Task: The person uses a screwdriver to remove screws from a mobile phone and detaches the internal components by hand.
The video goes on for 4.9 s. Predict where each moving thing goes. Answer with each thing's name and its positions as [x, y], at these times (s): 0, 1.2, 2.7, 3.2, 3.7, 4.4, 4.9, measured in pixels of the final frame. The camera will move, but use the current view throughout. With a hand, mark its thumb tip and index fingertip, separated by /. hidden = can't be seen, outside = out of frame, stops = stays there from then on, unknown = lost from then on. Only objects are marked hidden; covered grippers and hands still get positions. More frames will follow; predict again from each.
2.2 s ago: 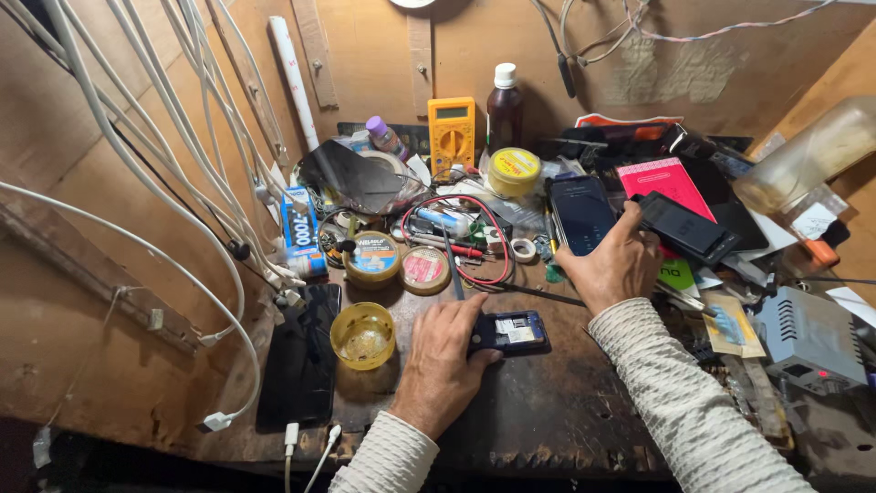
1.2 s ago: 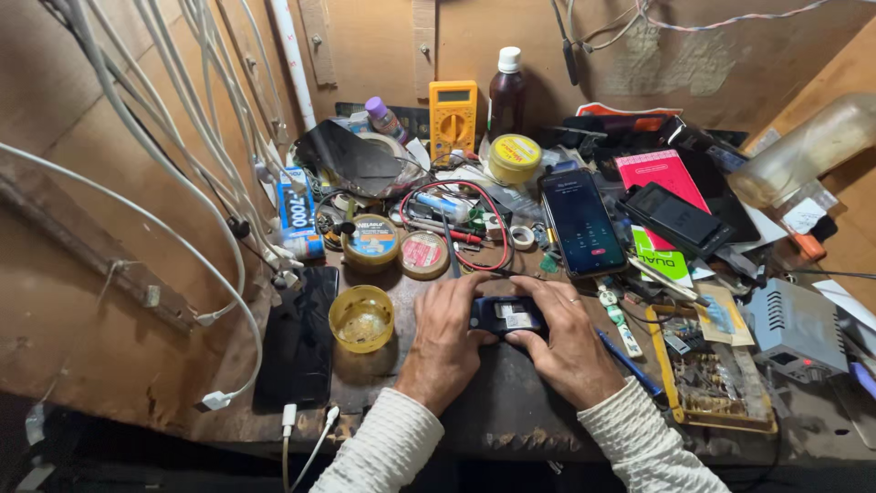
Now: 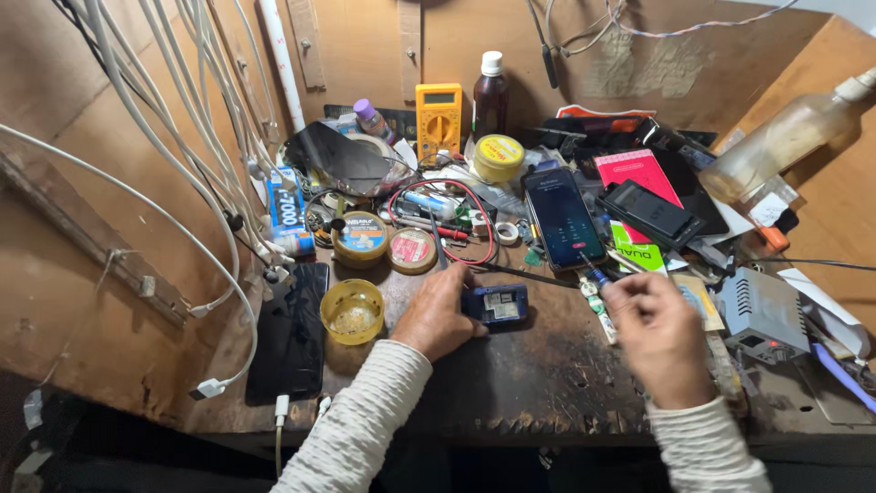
small dark blue mobile phone with open back: [493, 305] [498, 309] [497, 310] [494, 312] [495, 312] [475, 287] [474, 302]
blue precision screwdriver: [606, 285] [519, 280] [500, 280] [494, 274] [502, 277] [636, 276] [609, 309]
left hand: [484, 330]/[471, 283] [488, 301]/[479, 290] [490, 302]/[479, 290] [492, 295]/[480, 289] [491, 299]/[482, 288] [479, 279]/[478, 280] [472, 285]/[466, 276]
right hand: [608, 291]/[613, 292] [514, 278]/[534, 252] [491, 277]/[511, 261] [488, 281]/[499, 260] [490, 270]/[510, 260] [614, 270]/[608, 274] [583, 319]/[597, 313]

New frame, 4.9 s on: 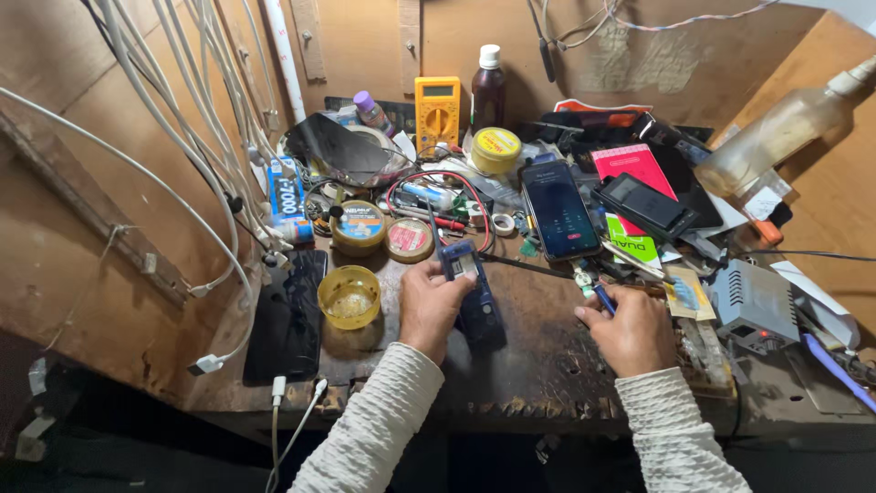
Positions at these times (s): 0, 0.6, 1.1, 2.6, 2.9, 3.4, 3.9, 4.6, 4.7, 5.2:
small dark blue mobile phone with open back: [472, 292] [474, 308] [471, 305] [473, 310] [472, 309] [472, 305] [474, 287] [472, 277] stops
blue precision screwdriver: [605, 300] [534, 275] [479, 224] [543, 265] [549, 259] [536, 276] [553, 261] [499, 247] stops
left hand: [470, 275]/[465, 267] [465, 296]/[439, 272] [464, 295]/[436, 272] [463, 299]/[435, 276] [463, 301]/[435, 276] [461, 296]/[433, 274] [466, 281]/[435, 262] [467, 272]/[462, 258] stops
right hand: [580, 310]/[593, 305] [521, 286]/[527, 275] [463, 235]/[474, 229] [523, 277]/[531, 270] [532, 264]/[547, 261] [514, 293]/[523, 283] [533, 259]/[543, 265] [477, 253]/[486, 251] stops

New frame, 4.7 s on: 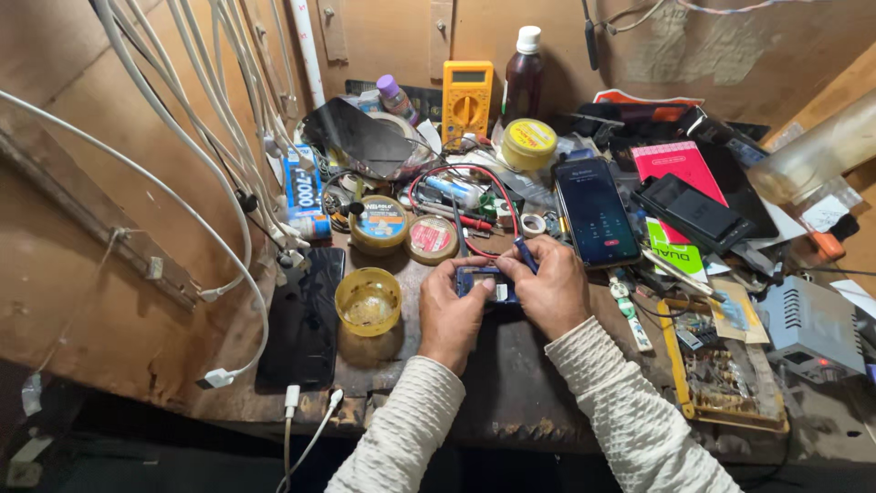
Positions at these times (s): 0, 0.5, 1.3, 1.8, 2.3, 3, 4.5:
blue precision screwdriver: [527, 256] [530, 262] [566, 246] [557, 253] [554, 271] [546, 273] [536, 260]
right hand: [502, 261]/[511, 257] [502, 267]/[509, 258] [544, 241]/[537, 239] [546, 247]/[550, 242] [543, 270]/[563, 252] [532, 271]/[550, 256] [517, 262]/[535, 250]

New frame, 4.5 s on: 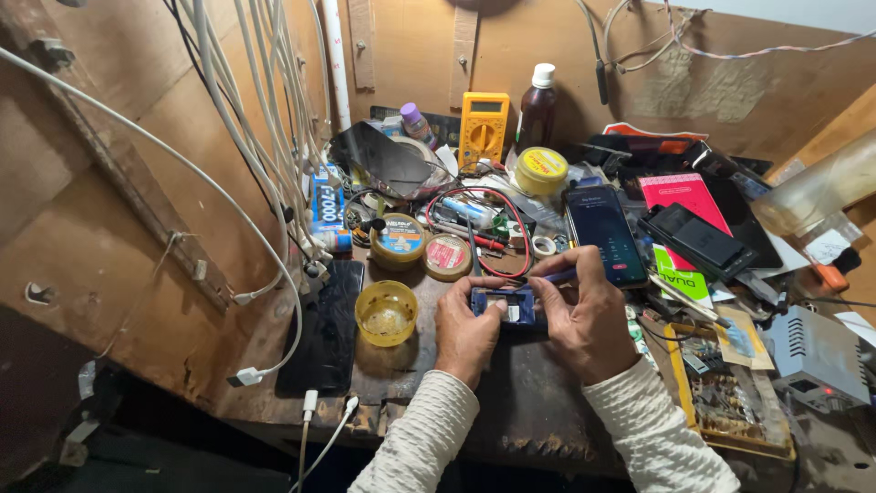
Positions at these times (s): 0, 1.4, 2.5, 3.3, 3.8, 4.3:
left hand: [500, 303]/[500, 286] [501, 303]/[499, 285] [503, 302]/[498, 284] [516, 312]/[500, 286] [516, 317]/[502, 294] [513, 320]/[502, 296]
right hand: [536, 279]/[553, 268] [526, 273]/[546, 257] [533, 269]/[552, 255] [525, 270]/[547, 252] [518, 277]/[546, 263] [530, 281]/[547, 261]

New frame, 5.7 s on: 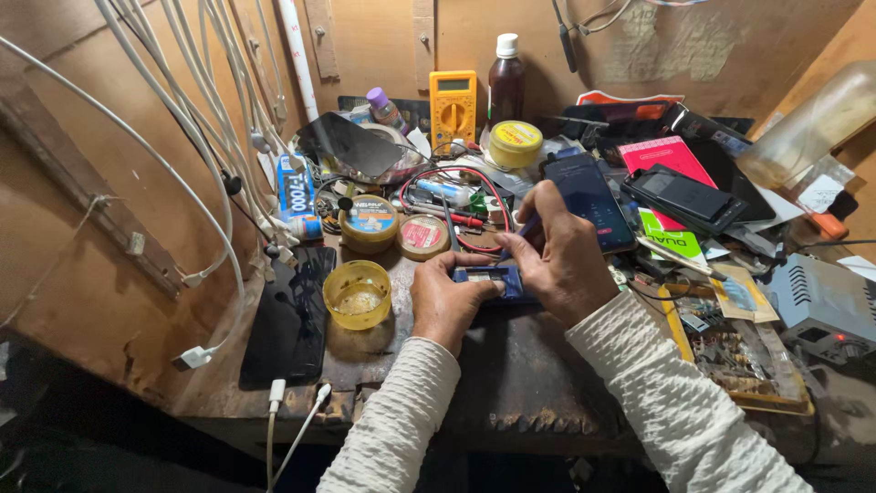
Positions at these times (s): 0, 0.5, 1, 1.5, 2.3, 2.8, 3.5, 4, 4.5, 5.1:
small dark blue mobile phone with open back: [495, 283] [495, 284] [495, 282] [493, 283] [500, 279] [517, 282] [521, 284] [513, 291] [505, 288] [481, 276]
blue precision screwdriver: [523, 234] [523, 230] [521, 229] [523, 229] [573, 286] [582, 287] [588, 287] [588, 287] [605, 271] [585, 267]
left hand: [499, 287]/[486, 263] [500, 289]/[487, 264] [499, 287]/[485, 264] [499, 287]/[482, 263] [501, 286]/[491, 255] [516, 295]/[513, 269] [512, 294]/[498, 271] [520, 320]/[510, 266] [524, 302]/[504, 263] [497, 289]/[462, 253]
right hand: [502, 235]/[529, 217] [500, 237]/[524, 214] [499, 233]/[521, 210] [497, 229]/[527, 212] [536, 285]/[547, 279] [542, 292]/[551, 275] [546, 295]/[552, 286] [552, 286]/[553, 286] [601, 260]/[575, 267] [560, 273]/[572, 277]

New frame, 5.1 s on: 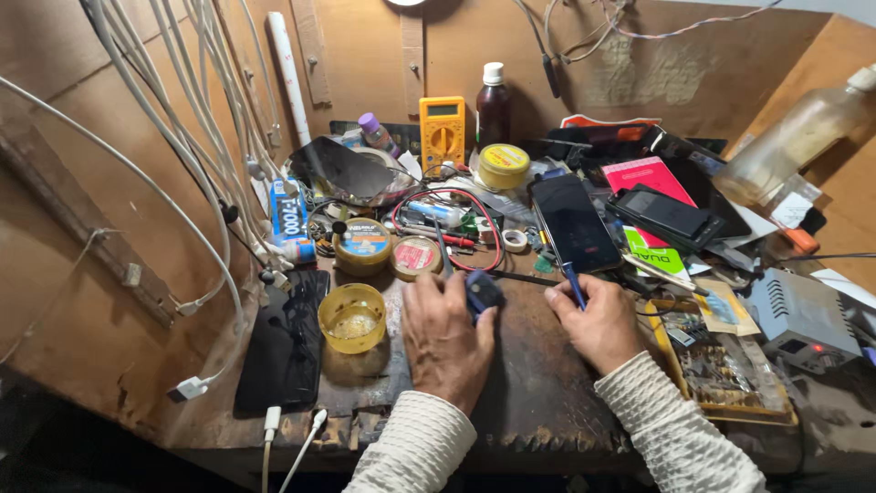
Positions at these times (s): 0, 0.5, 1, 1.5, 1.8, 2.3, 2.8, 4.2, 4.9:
small dark blue mobile phone with open back: [475, 297] [470, 295] [471, 325] [479, 329] [484, 331] stops
blue precision screwdriver: [575, 286] [571, 290] [566, 291] [538, 212] [523, 230] [509, 243] stops
left hand: [490, 310]/[456, 275] [485, 311]/[444, 281] [483, 286]/[486, 280] [486, 288]/[486, 275] [491, 291]/[493, 279] [494, 294]/[494, 284] stops
right hand: [551, 292]/[562, 296] [542, 301]/[558, 302] [540, 303]/[558, 307] [521, 217]/[524, 221] [510, 226]/[528, 205] [499, 240]/[512, 207] [506, 246]/[514, 224] [492, 243]/[505, 229] [490, 246]/[510, 229]

